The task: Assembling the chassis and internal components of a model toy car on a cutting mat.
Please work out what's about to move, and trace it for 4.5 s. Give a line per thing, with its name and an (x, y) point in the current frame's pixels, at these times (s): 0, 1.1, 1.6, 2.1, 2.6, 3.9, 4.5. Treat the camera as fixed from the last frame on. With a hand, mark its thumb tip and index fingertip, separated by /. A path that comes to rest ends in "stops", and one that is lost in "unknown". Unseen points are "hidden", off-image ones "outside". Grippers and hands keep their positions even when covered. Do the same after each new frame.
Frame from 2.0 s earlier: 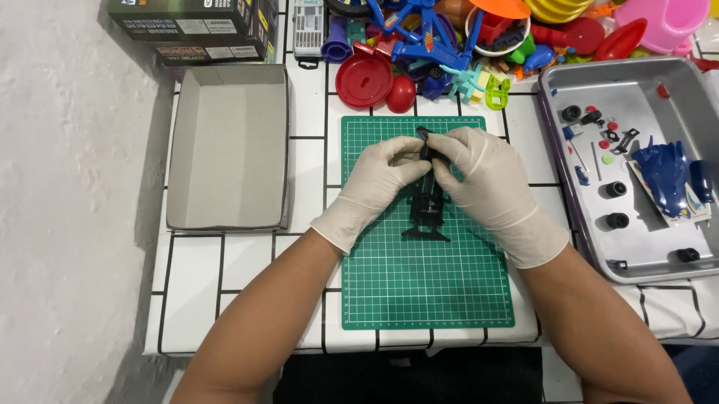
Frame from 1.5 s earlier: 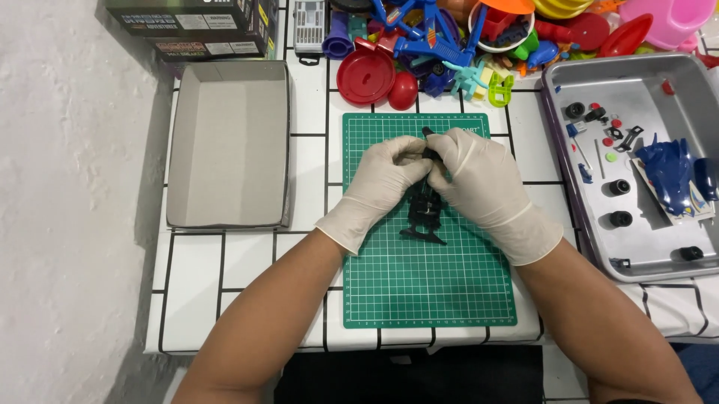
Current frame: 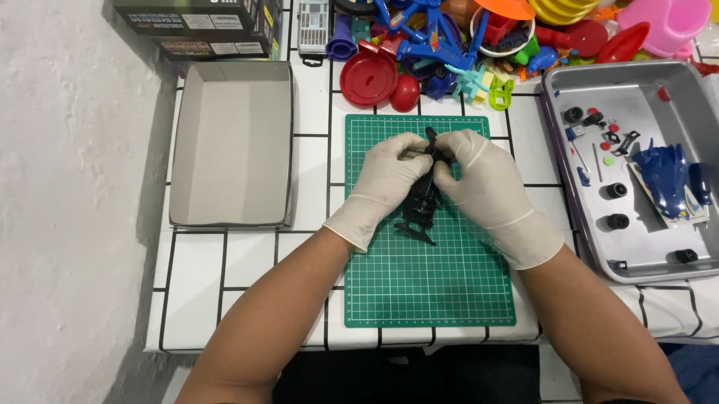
black toy car chassis: (424, 191) (426, 174) (419, 164) (415, 159) (416, 161) stops
small black plastic cover piece: hidden (480, 126) (478, 126) (469, 133) (458, 151) (454, 164) (454, 164)
left hand: (436, 160)/(432, 146) (421, 151)/(423, 137) (411, 140)/(412, 127) stops
right hand: (445, 165)/(437, 145) (486, 123)/(494, 103) (482, 120)/(495, 104) (471, 127)/(480, 109) (455, 154)/(446, 138) (617, 125)/(605, 125) (622, 118)/(624, 119)

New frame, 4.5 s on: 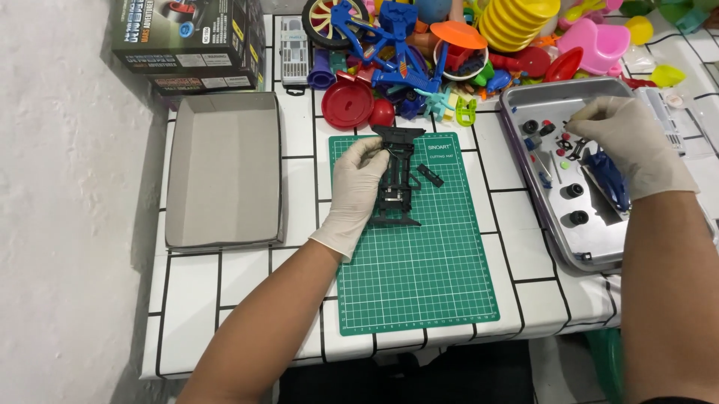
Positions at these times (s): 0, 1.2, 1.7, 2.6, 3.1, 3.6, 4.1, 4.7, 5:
tiny brass bushing: (566, 123) (416, 144) (418, 146) (408, 151) (407, 151) hidden hidden (406, 150) hidden
right hand: (568, 126)/(570, 127) (416, 148)/(419, 139) (418, 149)/(422, 140) (412, 149)/(412, 147) (411, 150)/(412, 148) (412, 152)/(411, 149) (414, 151)/(413, 149) (410, 152)/(410, 148) (419, 154)/(414, 140)

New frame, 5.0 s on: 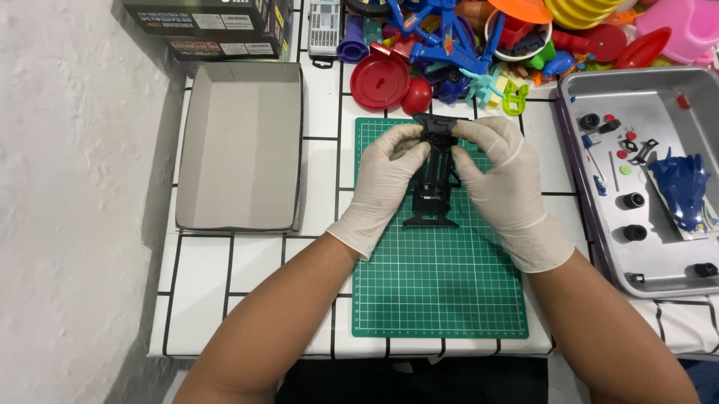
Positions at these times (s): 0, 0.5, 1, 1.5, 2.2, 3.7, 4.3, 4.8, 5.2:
left hand: (437, 145)/(433, 130) (435, 144)/(431, 131) (436, 146)/(434, 132) (436, 146)/(433, 135) (428, 146)/(427, 138) (429, 147)/(430, 139) (426, 150)/(428, 143) (430, 143)/(429, 135) (432, 139)/(426, 130)
right hand: (458, 147)/(455, 131) (447, 161)/(445, 135) (447, 158)/(442, 135) (448, 156)/(444, 136) (451, 150)/(447, 143) (447, 152)/(446, 140) (444, 154)/(444, 143) (483, 138)/(471, 120) (480, 180)/(481, 166)

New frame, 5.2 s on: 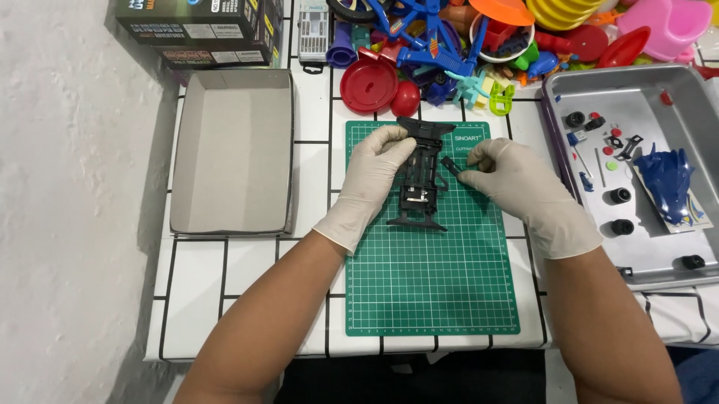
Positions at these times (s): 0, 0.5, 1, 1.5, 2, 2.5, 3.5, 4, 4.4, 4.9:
small black plastic cover piece: (454, 169) (449, 173) (454, 150) (452, 165) (448, 167) (447, 171) (453, 169) (458, 177) (454, 177) (449, 180)
left hand: (419, 140)/(414, 132) (419, 138)/(412, 131) (415, 136)/(409, 129) (411, 135)/(406, 128) (412, 135)/(407, 128) (411, 136)/(407, 127) (414, 137)/(407, 129) (410, 135)/(404, 127) stops
right hand: (468, 179)/(469, 165) (459, 183)/(461, 171) (465, 163)/(466, 144) (464, 183)/(454, 162) (457, 180)/(453, 162) (459, 179)/(457, 170) (462, 181)/(450, 155) (467, 182)/(461, 163) (457, 191)/(455, 180) (448, 203)/(448, 177)

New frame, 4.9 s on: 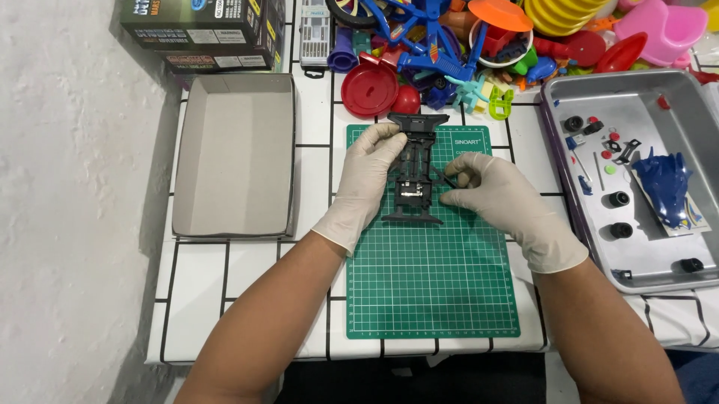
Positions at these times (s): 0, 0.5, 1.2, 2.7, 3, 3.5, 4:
black toy car chassis: (415, 169) (414, 169) (420, 176) (425, 181) (425, 181) (421, 183) (420, 184)
small black plastic cover piece: (448, 183) (443, 181) (473, 137) (431, 147) (430, 147) (424, 148) (423, 149)
left hand: (406, 135)/(400, 128) (405, 135)/(399, 127) (418, 141)/(411, 132) (420, 143)/(419, 137) (420, 143)/(420, 137) (414, 137)/(418, 137) (418, 140)/(422, 140)
right hand: (447, 205)/(447, 180) (449, 194)/(447, 185) (467, 148)/(470, 123) (438, 156)/(440, 144) stops

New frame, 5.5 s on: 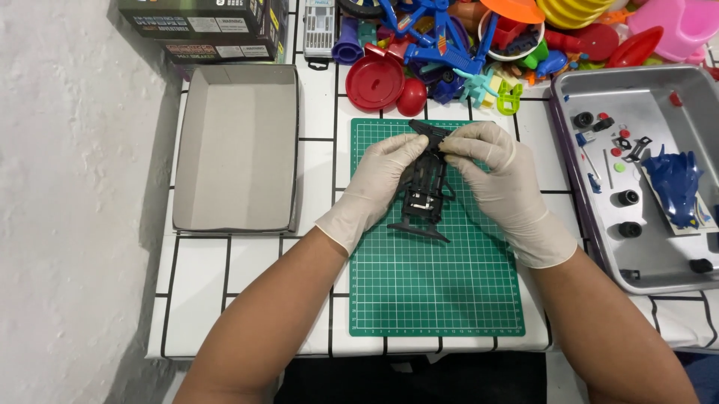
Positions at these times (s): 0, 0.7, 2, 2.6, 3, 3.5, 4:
black toy car chassis: (425, 182) (422, 183) (431, 171) (438, 169) (440, 166) (438, 178) (434, 179)
right hand: (448, 155)/(443, 143) (443, 156)/(439, 144) (452, 147)/(454, 143) (458, 154)/(463, 150) (456, 152)/(461, 144) (452, 146)/(456, 133) (440, 170)/(450, 116)

